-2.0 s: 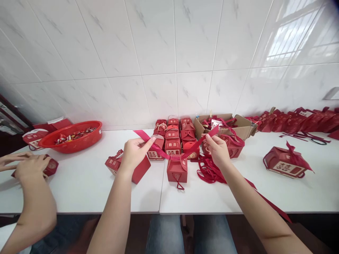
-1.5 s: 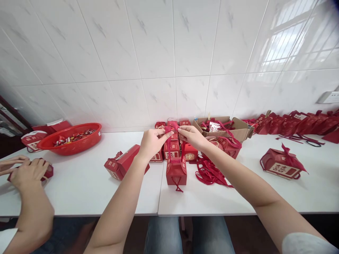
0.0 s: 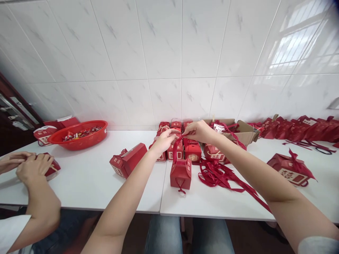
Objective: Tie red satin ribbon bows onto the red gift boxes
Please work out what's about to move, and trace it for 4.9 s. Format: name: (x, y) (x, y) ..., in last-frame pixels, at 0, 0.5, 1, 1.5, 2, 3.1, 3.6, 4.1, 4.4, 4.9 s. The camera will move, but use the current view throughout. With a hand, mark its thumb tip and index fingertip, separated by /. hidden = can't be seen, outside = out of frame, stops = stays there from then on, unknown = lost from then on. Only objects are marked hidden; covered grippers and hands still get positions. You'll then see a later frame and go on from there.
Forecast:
red satin ribbon: (180, 138) (182, 136) (184, 169) (187, 169) (191, 168) (188, 168) (188, 168) (187, 166) (187, 163) (189, 165)
left hand: (177, 134)/(180, 133) (177, 134)/(180, 133) (144, 175)/(146, 175) (168, 171)/(169, 168) (189, 168)/(188, 170) unknown
right hand: (184, 137)/(182, 139) (187, 134)/(189, 136) (224, 171)/(230, 176) (209, 169)/(206, 162) (202, 164)/(199, 166) (190, 166)/(189, 167) (190, 165)/(189, 167) (189, 164)/(187, 167) (188, 164)/(187, 165) (188, 167)/(188, 167)

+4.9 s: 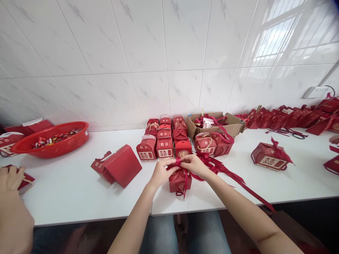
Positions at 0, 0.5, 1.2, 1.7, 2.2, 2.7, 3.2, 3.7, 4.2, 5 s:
left hand: (179, 167)/(181, 161) (178, 167)/(180, 160) (177, 163)/(174, 159) (180, 167)/(174, 161) (178, 167)/(179, 167) (177, 163)/(177, 160) (176, 166)/(177, 167) (176, 162)/(176, 169) (175, 163)/(176, 169) (174, 164)/(178, 162)
right hand: (178, 165)/(178, 166) (178, 163)/(180, 169) (178, 163)/(177, 167) (178, 163)/(179, 167) (180, 163)/(179, 167) (182, 167)/(178, 173) (181, 169)/(181, 173) (180, 168)/(178, 170) (180, 166)/(179, 170) (181, 165)/(177, 166)

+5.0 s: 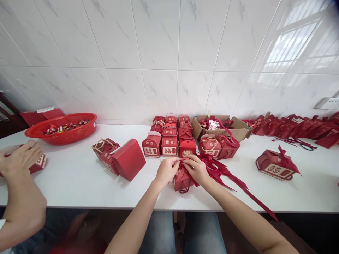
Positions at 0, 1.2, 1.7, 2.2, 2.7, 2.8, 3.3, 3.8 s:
red satin ribbon: (182, 164) (182, 168) (182, 167) (184, 167) (186, 168) (185, 169) (185, 171) (296, 142)
left hand: (178, 161)/(182, 161) (169, 164)/(171, 167) (168, 164)/(165, 163) (174, 159)/(178, 161) (179, 161)/(179, 159) (177, 158)/(176, 161) (174, 157)/(174, 161) (163, 174)/(163, 177)
right hand: (185, 163)/(181, 164) (197, 170)/(197, 175) (201, 172)/(199, 163) (199, 172)/(193, 174) (200, 176)/(199, 173) (199, 179)/(197, 180) (197, 191)/(191, 194) (204, 187)/(204, 168)

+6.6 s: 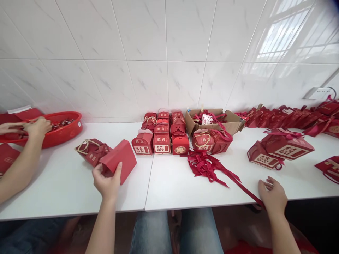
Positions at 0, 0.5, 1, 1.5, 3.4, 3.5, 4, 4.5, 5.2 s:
plain red gift box: (120, 162) (164, 162) (176, 168) (174, 182) (175, 186) (175, 186) (175, 185) (175, 184) (174, 176)
white printed card: (207, 119) (207, 119) (207, 119) (207, 119) hidden hidden hidden (206, 117) (196, 133)
left hand: (122, 163)/(104, 162) (160, 161)/(154, 154) (173, 167)/(165, 160) (169, 178)/(168, 174) (166, 176)/(167, 178) (166, 176)/(166, 178) (166, 176)/(166, 178) (166, 176)/(166, 177) (167, 167)/(165, 169)
right hand: (260, 180)/(266, 177) (260, 176)/(264, 173) (193, 175)/(196, 153) (183, 179)/(184, 176) unknown

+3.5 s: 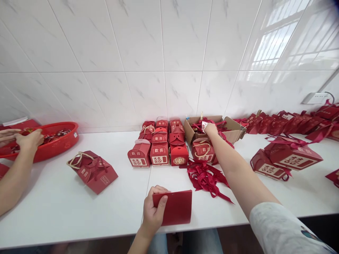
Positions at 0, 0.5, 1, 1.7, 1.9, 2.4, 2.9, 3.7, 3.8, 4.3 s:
plain red gift box: (174, 208) (174, 207) (173, 206) (173, 195) (171, 183) (171, 182) (171, 182) (171, 183) stops
white printed card: hidden hidden (206, 126) (195, 147) (183, 150) (180, 163) (171, 175) (170, 176) stops
left hand: (164, 195)/(164, 197) (164, 195)/(164, 196) (164, 194)/(164, 196) (165, 183)/(163, 185) (164, 172)/(161, 173) (162, 169)/(161, 169) (165, 172)/(161, 167) (163, 173)/(161, 169) (159, 175)/(157, 165) (163, 175)/(159, 174)

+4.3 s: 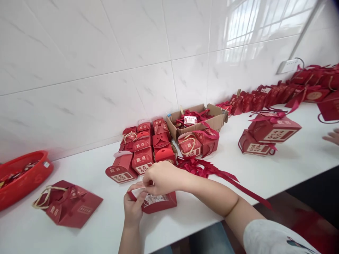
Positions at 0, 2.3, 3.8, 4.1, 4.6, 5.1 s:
gold strap handle: hidden hidden (157, 205) (157, 206) (156, 200) (152, 196)
right hand: (149, 189)/(151, 190) (164, 155)/(166, 150) (149, 191)/(151, 192) (149, 189)/(150, 191) (153, 188)/(151, 191) (153, 186)/(152, 191)

